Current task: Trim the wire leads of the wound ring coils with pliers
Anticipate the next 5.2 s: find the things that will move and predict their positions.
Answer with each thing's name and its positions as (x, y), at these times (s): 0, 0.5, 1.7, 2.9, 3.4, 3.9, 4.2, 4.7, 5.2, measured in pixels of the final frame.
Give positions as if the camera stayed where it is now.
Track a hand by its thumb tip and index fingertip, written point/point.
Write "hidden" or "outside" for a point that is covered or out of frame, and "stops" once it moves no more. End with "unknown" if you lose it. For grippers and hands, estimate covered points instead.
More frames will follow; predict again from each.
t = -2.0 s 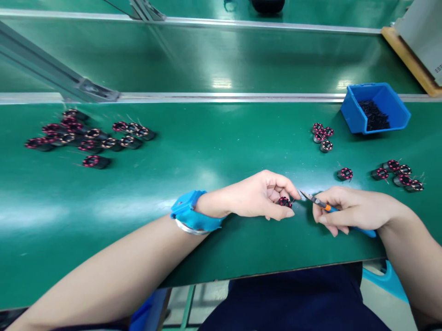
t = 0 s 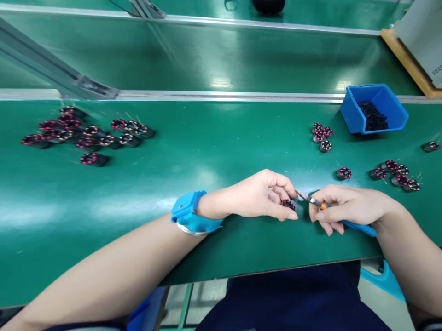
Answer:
blue and orange cutting pliers: (323, 206) (315, 217) (340, 163) (330, 177) (429, 151) (326, 189) (300, 205) (322, 192) (323, 200)
wound ring coil: (288, 205) (154, 124) stops
wound ring coil: (325, 145) (325, 145) (300, 205) (296, 192) (190, 149) (147, 133) stops
wound ring coil: (317, 129) (317, 129) (317, 129) (317, 129) (317, 129) (315, 128) (284, 154) (284, 192) (282, 201)
left hand: (299, 218)/(297, 200) (258, 160)/(250, 139) (301, 216)/(302, 206) (303, 204)/(295, 178) (230, 160)/(210, 126) (315, 137)/(309, 99) (290, 164)/(277, 135) (284, 200)/(295, 187) (283, 210)/(298, 194)
right hand: (320, 222)/(318, 226) (317, 236)/(323, 241) (315, 172)/(324, 172) (310, 184)/(321, 181) (390, 141)/(413, 149) (310, 188)/(322, 190) (293, 205)/(288, 200) (308, 199)/(304, 206) (311, 208)/(311, 218)

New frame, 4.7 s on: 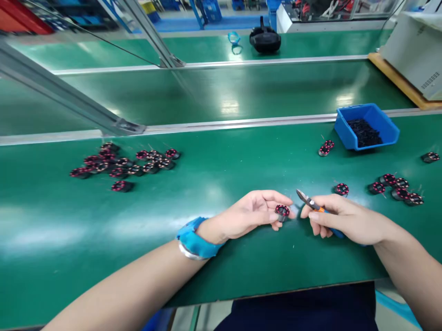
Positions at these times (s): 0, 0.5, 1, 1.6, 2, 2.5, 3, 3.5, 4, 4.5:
blue and orange cutting pliers: (320, 210) (322, 218) (322, 222) (322, 219) (321, 218) (319, 221) (320, 224) (327, 192) (315, 197) (318, 194)
wound ring coil: (282, 211) (280, 221) (280, 225) (281, 226) (281, 227) (225, 185) (171, 170) stops
wound ring coil: (324, 150) (324, 150) (324, 150) (324, 150) (324, 150) (324, 150) (324, 150) (296, 205) (301, 213) (303, 210)
left hand: (282, 219)/(294, 205) (280, 229)/(297, 212) (282, 234)/(298, 217) (281, 235)/(298, 217) (283, 239)/(297, 218) (233, 191)/(230, 179) (324, 162)/(312, 146) (296, 211)/(302, 197) (294, 198)/(284, 213) (294, 211)/(277, 222)
right hand: (307, 217)/(305, 223) (310, 227)/(312, 236) (309, 230)/(313, 239) (309, 227)/(320, 239) (307, 224)/(319, 239) (310, 230)/(314, 240) (315, 235)/(329, 243) (307, 203)/(307, 195) (297, 213)/(300, 209) (297, 209)/(303, 206)

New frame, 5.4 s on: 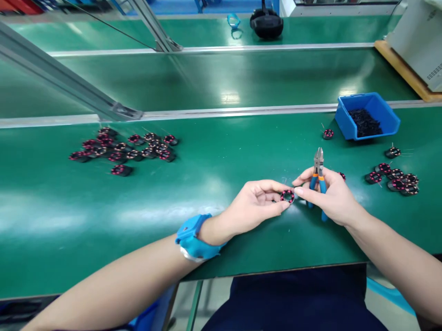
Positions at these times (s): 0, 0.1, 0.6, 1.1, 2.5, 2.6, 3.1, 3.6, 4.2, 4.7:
blue and orange cutting pliers: (318, 177) (315, 177) (316, 180) (324, 193) (323, 195) (324, 197) (321, 206) stops
wound ring coil: (287, 196) (290, 202) (289, 206) (286, 206) (289, 213) stops
left hand: (293, 209)/(292, 193) (293, 216)/(293, 199) (293, 220)/(294, 204) (291, 220)/(295, 200) (290, 229)/(299, 204) (290, 230)/(299, 206) (293, 228)/(299, 205) stops
right hand: (291, 193)/(301, 182) (289, 193)/(300, 184) (292, 194)/(304, 190) (313, 204)/(309, 210) (311, 205)/(309, 210) (312, 208)/(311, 215) (307, 216)/(321, 229) stops

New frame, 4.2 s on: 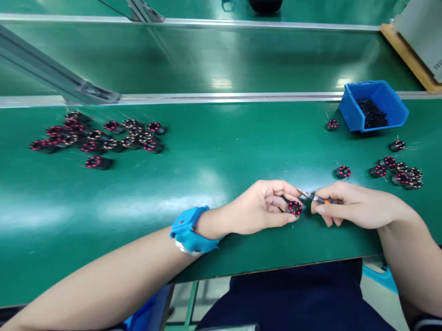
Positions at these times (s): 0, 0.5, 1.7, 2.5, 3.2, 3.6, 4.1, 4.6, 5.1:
wound ring coil: (295, 209) (295, 207) (289, 206) (288, 209) (288, 210) (288, 215) stops
left hand: (299, 223)/(301, 202) (299, 223)/(301, 201) (295, 224)/(298, 192) (293, 228)/(299, 201) (293, 228)/(300, 200) (291, 234)/(302, 207) (291, 234)/(303, 210) stops

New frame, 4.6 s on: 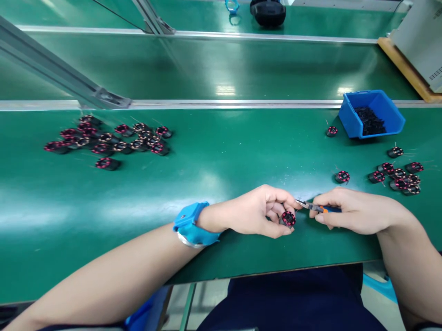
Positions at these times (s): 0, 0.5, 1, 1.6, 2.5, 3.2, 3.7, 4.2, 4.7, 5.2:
blue and orange cutting pliers: (325, 210) (325, 209) (324, 205) (322, 211) (316, 187) (318, 178) (314, 180) (317, 176) (332, 170) (321, 185)
wound ring coil: (288, 219) (288, 218) (260, 191) (165, 155) stops
wound ring coil: (331, 131) (331, 131) (331, 131) (331, 131) (297, 203) (302, 193) (298, 195) (294, 186) (298, 192) (292, 196)
left hand: (292, 239)/(301, 216) (292, 238)/(303, 215) (258, 202)/(265, 169) (327, 143)/(312, 127) (306, 213)/(300, 204) (300, 195)/(284, 203) (297, 182)/(286, 192) (304, 197)/(299, 184) (304, 208)/(293, 184) (300, 213)/(301, 194)
right hand: (314, 220)/(330, 228) (314, 217)/(332, 226) (315, 214)/(322, 224) (319, 224)/(334, 229) (301, 206)/(298, 201) (301, 195)/(302, 186) (296, 197)/(299, 190) (295, 190)/(300, 182) (308, 175)/(314, 179) (305, 193)/(307, 199)

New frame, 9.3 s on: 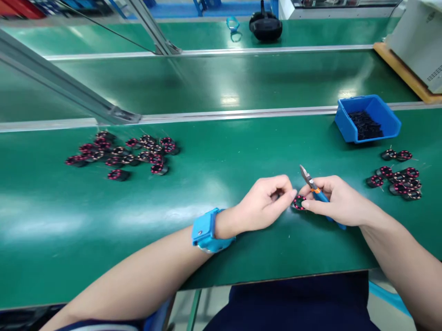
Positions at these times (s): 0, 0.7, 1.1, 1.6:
blue and orange cutting pliers: (316, 190) (320, 179) (315, 182) (317, 184)
wound ring coil: (299, 202) (304, 188) (294, 185) (282, 180)
left hand: (295, 188)/(286, 200) (289, 186)/(283, 178) (304, 194)/(298, 183) (286, 191)/(285, 181)
right hand: (300, 206)/(302, 204) (301, 191)/(305, 188) (295, 191)/(302, 187) (296, 192)/(302, 188)

